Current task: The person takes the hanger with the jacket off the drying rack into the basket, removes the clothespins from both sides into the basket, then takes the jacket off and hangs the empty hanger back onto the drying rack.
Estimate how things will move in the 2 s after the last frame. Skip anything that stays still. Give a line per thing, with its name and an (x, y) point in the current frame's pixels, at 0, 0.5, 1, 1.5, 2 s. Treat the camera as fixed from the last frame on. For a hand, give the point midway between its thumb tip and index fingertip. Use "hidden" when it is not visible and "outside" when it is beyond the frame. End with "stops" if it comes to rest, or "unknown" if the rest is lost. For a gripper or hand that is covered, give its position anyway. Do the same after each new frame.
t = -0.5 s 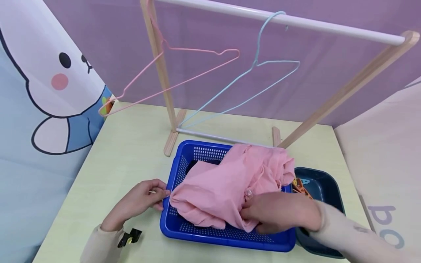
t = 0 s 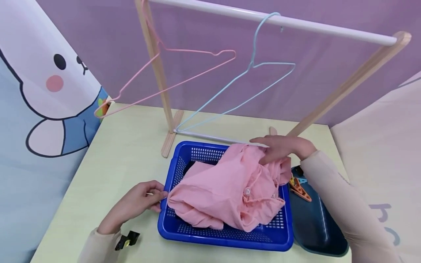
pink jacket: (228, 188) (228, 187) (228, 194) (224, 203) hidden
right hand: (253, 153) (256, 148) (258, 161) (234, 211) unknown

